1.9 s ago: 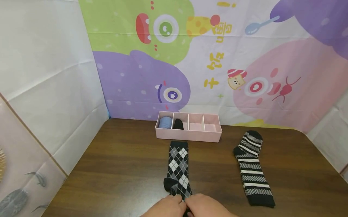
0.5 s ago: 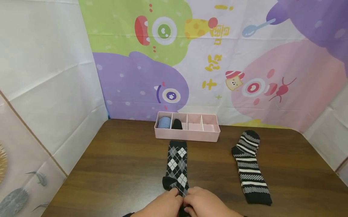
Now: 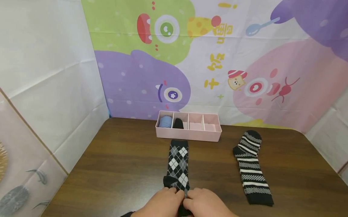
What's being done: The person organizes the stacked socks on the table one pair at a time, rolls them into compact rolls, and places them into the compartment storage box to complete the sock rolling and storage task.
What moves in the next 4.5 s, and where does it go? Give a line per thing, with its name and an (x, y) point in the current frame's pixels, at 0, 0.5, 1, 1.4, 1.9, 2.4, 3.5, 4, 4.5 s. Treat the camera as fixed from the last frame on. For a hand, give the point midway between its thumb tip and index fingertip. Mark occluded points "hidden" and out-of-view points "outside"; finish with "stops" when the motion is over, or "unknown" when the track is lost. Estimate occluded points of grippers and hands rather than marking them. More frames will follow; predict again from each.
black and gray argyle socks: (178, 172) (178, 173) (182, 174) (183, 175) (183, 175) (183, 175) (187, 174) (193, 177) (192, 178)
right hand: (185, 207) (186, 206) (185, 205) (185, 203) (184, 209) (184, 205) (184, 198) (181, 204) (184, 200)

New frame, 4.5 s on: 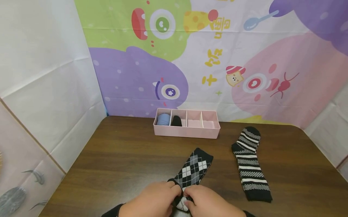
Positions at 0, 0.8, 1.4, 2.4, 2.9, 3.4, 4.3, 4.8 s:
black and gray argyle socks: (191, 175) (190, 175) (188, 177) (186, 179) (184, 179) stops
right hand: (182, 198) (183, 194) (180, 201) (181, 199) (182, 195) (182, 198) (180, 192) (181, 190)

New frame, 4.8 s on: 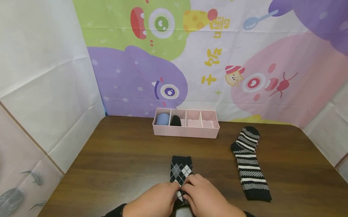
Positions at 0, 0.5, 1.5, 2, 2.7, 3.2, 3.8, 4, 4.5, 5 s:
black and gray argyle socks: (181, 180) (182, 186) (184, 184) (182, 185) (184, 185) (183, 184) (183, 187) (181, 193) stops
left hand: (176, 193) (177, 197) (178, 195) (180, 193) (182, 198) (183, 198) (179, 192) (178, 194) (178, 192) (182, 198)
right hand: (180, 190) (180, 202) (180, 196) (180, 199) (180, 196) (179, 198) (181, 199) (182, 201) (178, 199) (179, 199)

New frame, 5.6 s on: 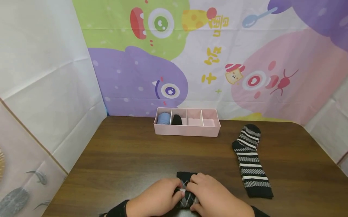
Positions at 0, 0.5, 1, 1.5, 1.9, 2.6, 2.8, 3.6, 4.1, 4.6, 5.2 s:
left hand: (183, 189) (180, 187) (182, 190) (182, 187) (181, 189) (181, 191) (181, 193) (181, 186) (180, 186) (179, 192) (183, 204)
right hand: (186, 197) (184, 195) (183, 190) (184, 192) (183, 192) (182, 189) (181, 187) (183, 182) (183, 192) (182, 188) (189, 186)

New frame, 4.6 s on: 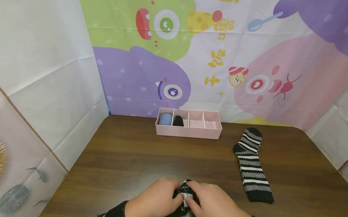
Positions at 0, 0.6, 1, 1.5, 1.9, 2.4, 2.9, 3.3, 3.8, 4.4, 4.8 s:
black and gray argyle socks: (186, 193) (192, 196) (194, 197) (194, 197) (195, 197) (194, 195) (194, 195) (194, 196) (193, 200) (199, 188) (204, 146)
left hand: (180, 193) (183, 205) (185, 206) (177, 188) (157, 125) (162, 111) (161, 115) stops
right hand: (182, 189) (189, 188) (190, 190) (191, 194) (191, 193) (192, 194) (191, 194) (192, 196) (194, 205) (195, 184) (199, 145)

